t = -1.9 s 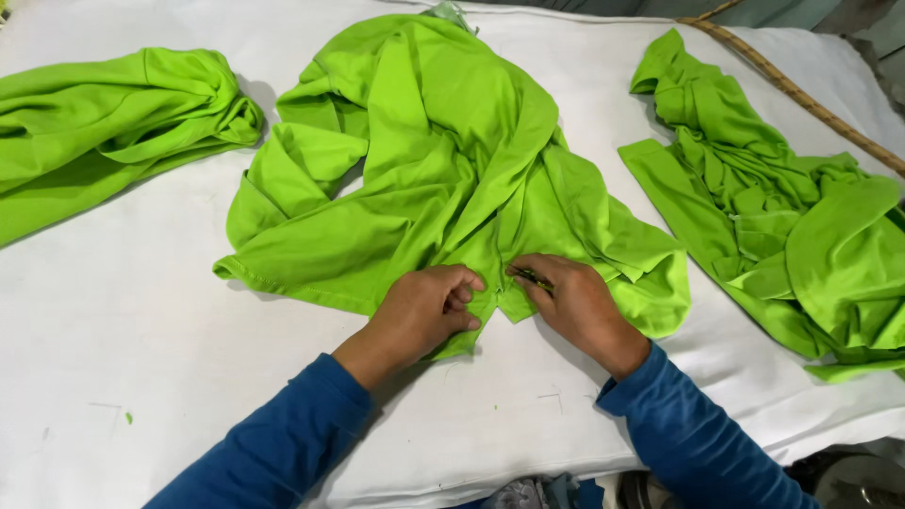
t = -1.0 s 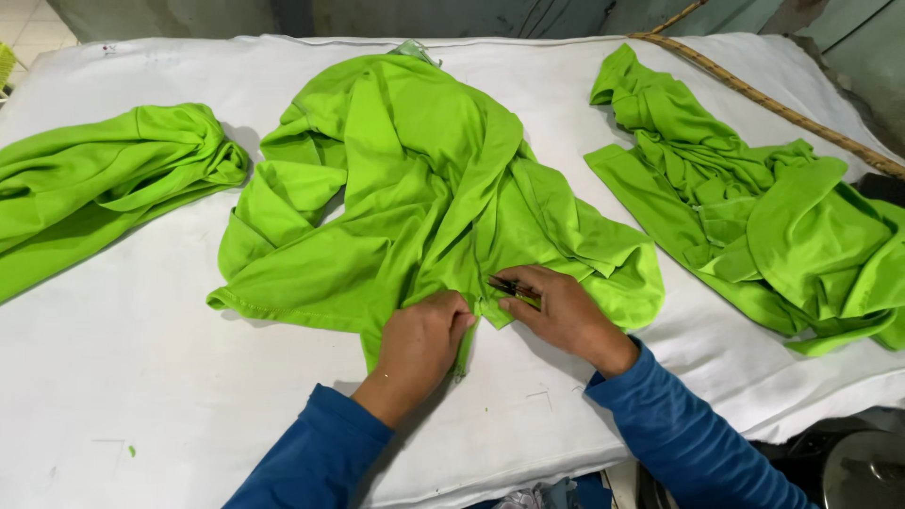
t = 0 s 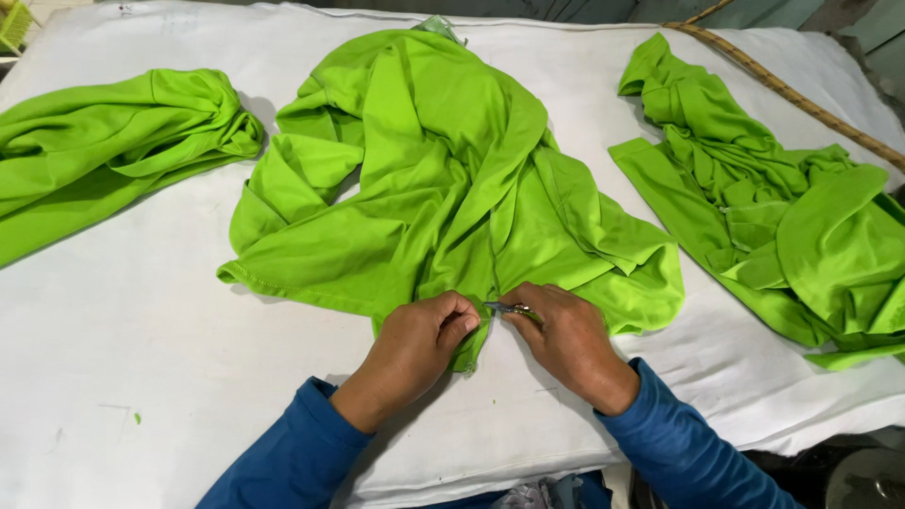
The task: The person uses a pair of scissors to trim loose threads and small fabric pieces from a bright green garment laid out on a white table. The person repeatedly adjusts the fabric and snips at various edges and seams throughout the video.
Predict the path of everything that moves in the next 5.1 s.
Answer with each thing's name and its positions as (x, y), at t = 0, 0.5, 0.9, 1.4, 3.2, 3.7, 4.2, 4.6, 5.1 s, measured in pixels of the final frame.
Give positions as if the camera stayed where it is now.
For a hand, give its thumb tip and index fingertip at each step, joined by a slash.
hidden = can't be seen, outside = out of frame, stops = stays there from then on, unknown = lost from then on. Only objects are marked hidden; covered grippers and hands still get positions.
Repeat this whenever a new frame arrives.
thread snip scissors: (512, 310) (492, 372) (504, 354) (499, 346) (634, 275) (537, 294) (545, 281) (536, 298) (541, 303)
left hand: (472, 322)/(477, 326) (349, 482)/(345, 450) (471, 393)/(471, 355) (458, 381)/(460, 371) unknown
right hand: (509, 319)/(506, 310) (474, 409)/(465, 368) (480, 372)/(480, 375) (486, 376)/(477, 343) (607, 302)/(608, 265) (521, 309)/(510, 299) (528, 294)/(523, 290) (527, 316)/(525, 297) (530, 314)/(528, 303)

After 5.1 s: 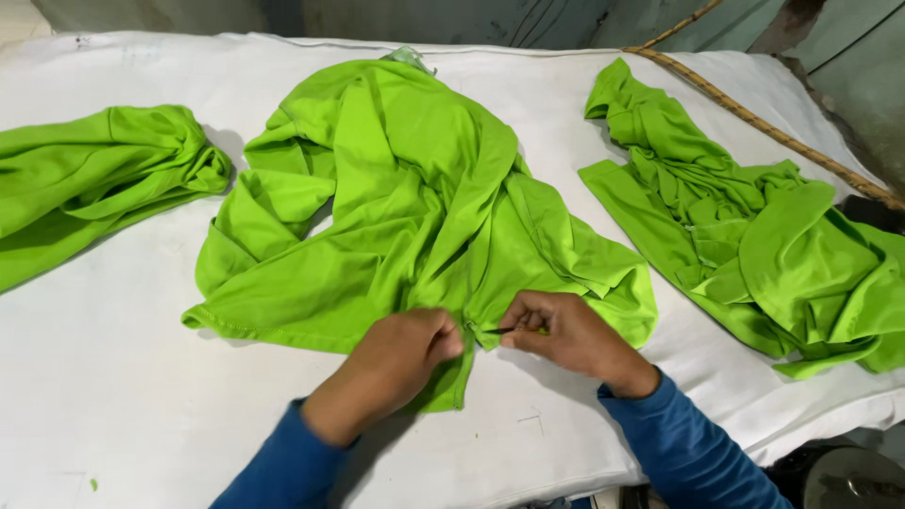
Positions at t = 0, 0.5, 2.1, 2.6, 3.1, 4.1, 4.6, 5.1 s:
bright green garment: (410, 226) (410, 224) (418, 232) (442, 211) (396, 204) (403, 211) (391, 213) (359, 243)
thread snip scissors: (520, 331) (574, 216) (620, 248) (742, 164) (676, 188) (575, 224) (540, 350) (481, 421)
left hand: (453, 353)/(451, 364) (335, 446)/(325, 410) (211, 436)/(192, 385) (452, 251)/(453, 213) (273, 193)/(286, 194) (255, 208)/(285, 169) (321, 233)/(343, 208) (242, 260)/(260, 266)
right hand: (510, 342)/(508, 331) (554, 236)/(565, 219) (593, 261)/(596, 245) (718, 175)/(716, 175) (566, 274)/(567, 216) (546, 257)/(548, 230) (505, 390)/(485, 348) (466, 447)/(444, 406)

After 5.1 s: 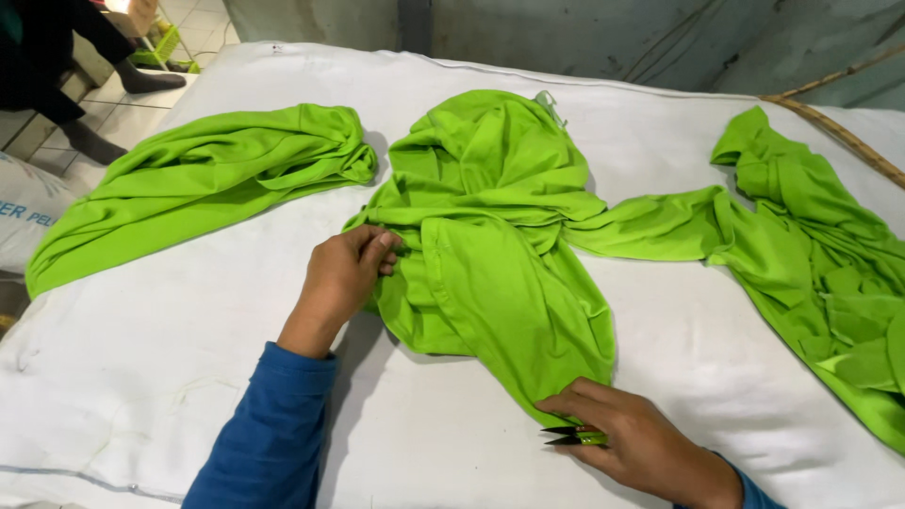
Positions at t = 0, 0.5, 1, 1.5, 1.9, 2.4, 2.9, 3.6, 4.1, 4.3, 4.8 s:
bright green garment: (488, 247) (489, 234) (493, 237) (499, 193) (598, 245) (591, 285) (589, 282) (586, 290) (604, 287) (609, 282) (614, 287)
thread snip scissors: (577, 436) (584, 411) (652, 305) (721, 196) (686, 265) (641, 353) (668, 383) (715, 327) (666, 368) (683, 367) (663, 366)
left hand: (389, 245)/(399, 253) (376, 188)/(371, 206) (423, 261)/(413, 254) (354, 98)/(387, 102) (407, 174)/(424, 174) (446, 236)/(419, 213) (436, 248)/(408, 206) (480, 293)/(476, 288) (401, 327)/(398, 310) (578, 379)/(591, 331) (620, 384)/(621, 358)
right hand: (558, 457)/(541, 412) (563, 429)/(548, 393) (605, 334)/(595, 308) (687, 200)/(685, 191) (778, 179)/(790, 151) (612, 336)/(623, 327) (660, 380)/(640, 373) (680, 327)/(677, 319) (646, 369)/(641, 356) (647, 379)/(638, 364) (632, 373)/(632, 345)

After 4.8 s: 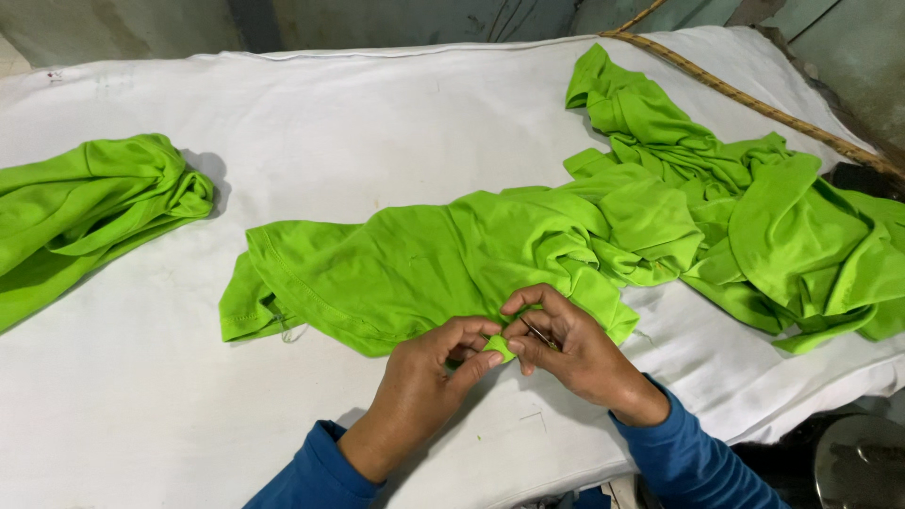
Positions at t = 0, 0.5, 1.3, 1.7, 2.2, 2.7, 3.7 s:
thread snip scissors: (539, 334) (540, 345) (528, 332) (496, 337) (552, 328) (529, 412) (528, 378)
left hand: (500, 367)/(498, 339) (474, 347)/(476, 346) (457, 332)/(459, 339) (461, 333)/(462, 338) outside/(431, 480) (408, 370)/(423, 361) (480, 385)/(479, 385)
right hand: (512, 350)/(508, 321) (521, 362)/(527, 332) (516, 350)/(512, 323) (495, 353)/(486, 333) (539, 349)/(540, 320) (530, 425)/(498, 391) (508, 386)/(510, 373)

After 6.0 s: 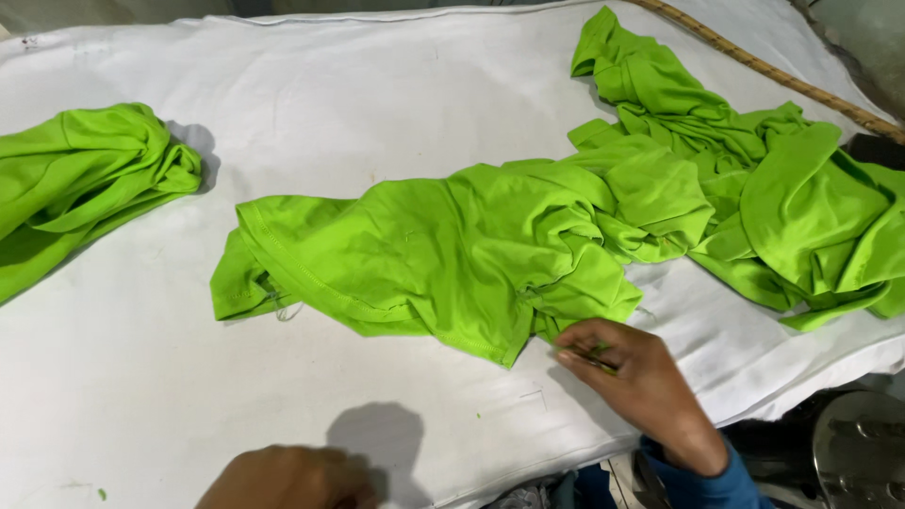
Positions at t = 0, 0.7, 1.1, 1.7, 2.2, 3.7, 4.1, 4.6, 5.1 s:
bright green garment: (474, 254) (465, 253) (469, 252) (464, 252) (469, 249) (442, 268) (441, 268) (432, 258) (437, 256)
thread snip scissors: (591, 356) (558, 344) (561, 347) (523, 368) (604, 325) (538, 256) (499, 338) (498, 289) (480, 303)
left hand: outside (511, 355)/(507, 358) (491, 345)/(495, 357) (500, 357)/(497, 366) (447, 349)/(456, 306) (421, 307)/(415, 316) (391, 301)/(394, 296) (427, 308)/(428, 321) (398, 303)/(393, 324)
right hand: (563, 368)/(561, 353) (525, 351)/(525, 372) (537, 362)/(544, 335) (519, 383)/(519, 373) (580, 341)/(593, 307) (539, 268)/(513, 229) (475, 352)/(470, 331) (471, 307)/(461, 282) (459, 329)/(463, 303)

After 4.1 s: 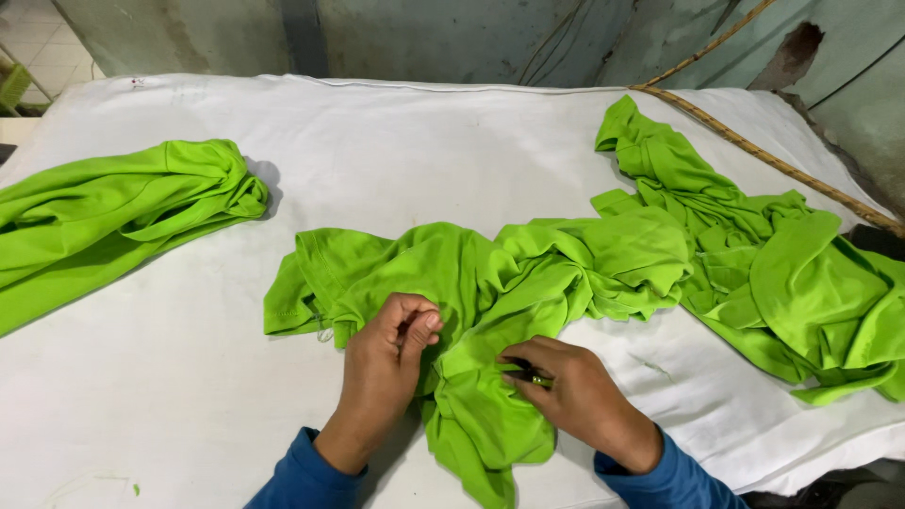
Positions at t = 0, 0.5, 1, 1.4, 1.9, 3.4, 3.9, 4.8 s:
bright green garment: (478, 304) (470, 295) (478, 292) (472, 294) (462, 313) (458, 313) (455, 300) (473, 293)
thread snip scissors: (529, 373) (531, 327) (516, 338) (473, 349) (542, 319) (495, 335) (668, 225) (516, 261)
left hand: (438, 327)/(438, 324) (465, 339)/(463, 351) (441, 331)/(433, 350) (445, 341)/(435, 353) (375, 413)/(340, 403) (286, 425)/(274, 398) (353, 391)/(382, 354) (451, 366)/(449, 370)
right hand: (505, 385)/(502, 364) (505, 342)/(497, 319) (495, 360)/(500, 336) (463, 367)/(468, 356) (520, 340)/(520, 309) (478, 353)/(473, 335) (646, 215)/(649, 212) (512, 281)/(507, 254)

